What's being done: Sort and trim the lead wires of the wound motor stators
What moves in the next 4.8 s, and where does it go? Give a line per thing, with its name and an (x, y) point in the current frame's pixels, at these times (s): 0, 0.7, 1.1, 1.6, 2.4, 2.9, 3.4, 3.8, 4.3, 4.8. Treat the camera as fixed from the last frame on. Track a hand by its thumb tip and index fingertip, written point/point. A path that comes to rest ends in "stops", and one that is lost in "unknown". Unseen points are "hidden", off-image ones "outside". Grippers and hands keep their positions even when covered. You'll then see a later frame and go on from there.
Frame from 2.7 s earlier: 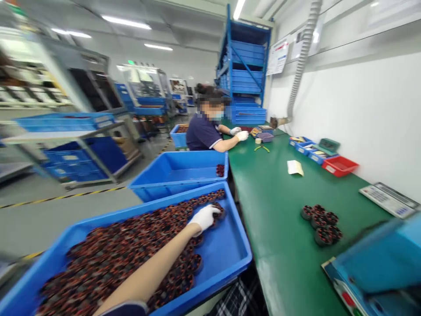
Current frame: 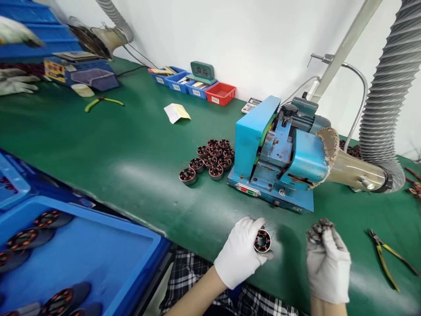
copper-wound motor stator: (262, 241) (262, 244) (262, 245) (258, 244) (260, 246) (260, 246) (271, 251) (270, 248) (273, 250) (273, 251)
left hand: (268, 255)/(265, 224) (264, 263)/(272, 225) (269, 262)/(270, 226) (266, 258)/(270, 229) (269, 263)/(266, 239) (255, 261)/(249, 258) (286, 289)/(285, 231) (270, 255)/(274, 250) (269, 255)/(273, 255) (267, 255)/(273, 257)
right hand: (315, 228)/(316, 225) (263, 264)/(261, 241) (266, 249)/(262, 256) (262, 254)/(263, 242) (281, 237)/(282, 233) (276, 255)/(274, 258) (270, 255)/(262, 242) (273, 248)/(273, 261) (281, 251)/(279, 250) (298, 255)/(297, 254)

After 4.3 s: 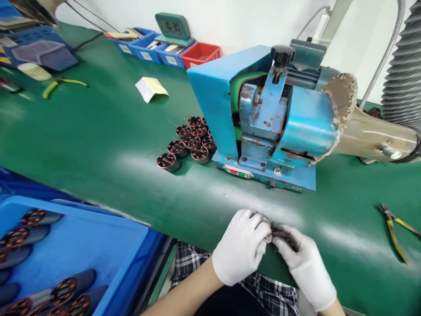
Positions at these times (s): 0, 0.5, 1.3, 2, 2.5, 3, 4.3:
copper-wound motor stator: (268, 233) (268, 235) (255, 232) (265, 248) (259, 240) (257, 234) (259, 236)
left hand: (263, 239)/(268, 239) (261, 240)/(268, 241) (264, 248)/(266, 215) (274, 267)/(277, 250) (255, 247)/(273, 231) (251, 235)/(262, 226) (263, 250)/(275, 237)
right hand: (278, 234)/(275, 232) (297, 236)/(296, 234) (273, 237)/(267, 236) (282, 245)/(281, 259) (278, 237)/(271, 240) (263, 229)/(260, 232) (271, 232)/(272, 242)

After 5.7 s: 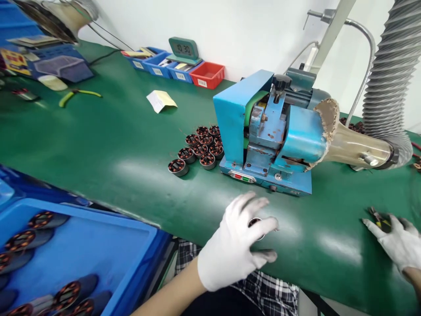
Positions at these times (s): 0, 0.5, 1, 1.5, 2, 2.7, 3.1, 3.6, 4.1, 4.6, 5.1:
copper-wound motor stator: (257, 229) (273, 233) (272, 238) (247, 215) (249, 228) (342, 187) (333, 179) hidden hidden hidden hidden
copper-wound motor stator: (178, 167) (178, 167) (178, 167) (178, 167) (178, 167) (178, 167) (178, 167) (178, 167) (233, 206) (257, 228) (257, 229)
yellow-handled cutting pliers: (383, 222) (317, 240) (285, 256) (286, 226) (418, 235) (383, 226) (384, 230) stops
left hand: (268, 247)/(274, 224) (269, 237)/(272, 238) (270, 237)/(271, 239) (250, 216)/(253, 218) (250, 239)/(259, 233) (287, 249)/(298, 244) (289, 249)/(298, 245) (192, 179)/(168, 167) (234, 222)/(231, 186) (264, 249)/(260, 209) (266, 244)/(264, 208)
right hand: (365, 217)/(384, 214) (313, 247)/(311, 238) (280, 261)/(279, 254) (283, 224)/(277, 212) (401, 225)/(399, 221) (371, 221)/(379, 220) (324, 182)/(329, 174) unknown

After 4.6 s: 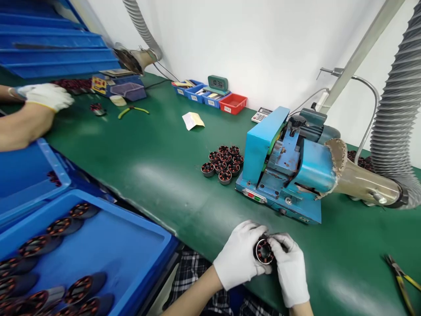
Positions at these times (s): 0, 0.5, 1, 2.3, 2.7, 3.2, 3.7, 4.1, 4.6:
copper-wound motor stator: (264, 251) (265, 252) (265, 253) (263, 257) (263, 260) (264, 258) (263, 258) (263, 257) (268, 259)
left hand: (270, 276)/(269, 231) (272, 270)/(273, 231) (271, 274)/(274, 233) (270, 279)/(276, 240) (272, 287)/(271, 247) (271, 281)/(270, 244) (268, 274)/(270, 249) (270, 278)/(270, 242) outside/(296, 244)
right hand: (271, 239)/(268, 242) (274, 239)/(274, 237) (274, 241)/(273, 241) (271, 268)/(268, 267) (295, 254)/(294, 257) (277, 268)/(275, 271) (282, 262)/(274, 244) (308, 266)/(300, 257) (274, 270)/(267, 252)

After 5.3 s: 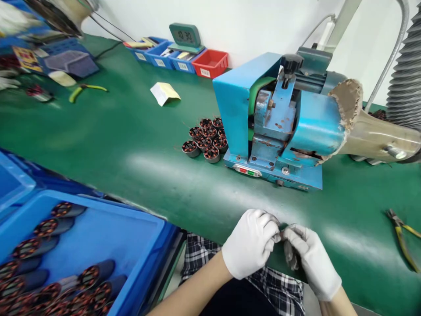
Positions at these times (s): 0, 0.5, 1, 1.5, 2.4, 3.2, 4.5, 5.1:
copper-wound motor stator: (275, 233) (274, 233) (276, 234) (264, 230) (272, 236) (270, 234) (277, 225) (277, 230)
yellow-handled cutting pliers: (401, 228) (401, 228) (401, 228) (401, 228) (401, 228) (401, 228) (403, 235) (291, 251)
left hand: (271, 239)/(275, 239) (268, 239)/(275, 242) (268, 239)/(277, 237) (271, 256)/(271, 228) (273, 255)/(290, 231) (267, 243)/(284, 236) (276, 230)/(279, 232) (276, 230)/(277, 233)
right hand: (288, 227)/(288, 241) (307, 227)/(306, 229) (284, 240)/(276, 234) (287, 234)/(275, 231) (291, 239)/(290, 250) (281, 234)/(281, 245) (381, 232)/(394, 228) (279, 256)/(273, 247)

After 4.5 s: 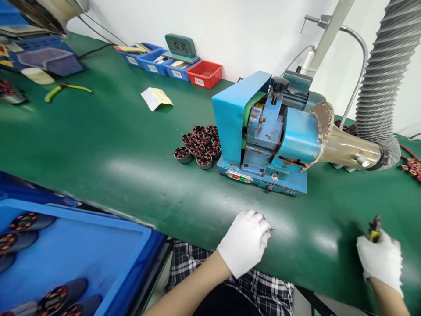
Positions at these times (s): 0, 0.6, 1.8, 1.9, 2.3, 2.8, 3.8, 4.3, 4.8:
copper-wound motor stator: (267, 230) (267, 235) (237, 234) (259, 246) (325, 184) hidden hidden hidden hidden
copper-wound motor stator: (205, 162) (205, 162) (205, 162) (205, 162) (205, 162) (205, 162) (205, 162) (205, 162) (219, 191)
yellow-handled cutting pliers: (375, 233) (280, 251) (403, 216) (411, 213) (377, 236) (379, 229) (379, 229) hidden hidden
left hand: (266, 233)/(269, 235) (266, 233)/(267, 236) (233, 249)/(247, 242) (256, 260)/(270, 258) (296, 256)/(311, 241) (280, 248)/(293, 250) (276, 241)/(284, 244) (207, 189)/(199, 168) (223, 199)/(223, 192)
right hand: (358, 231)/(368, 227) (269, 257)/(264, 250) unknown

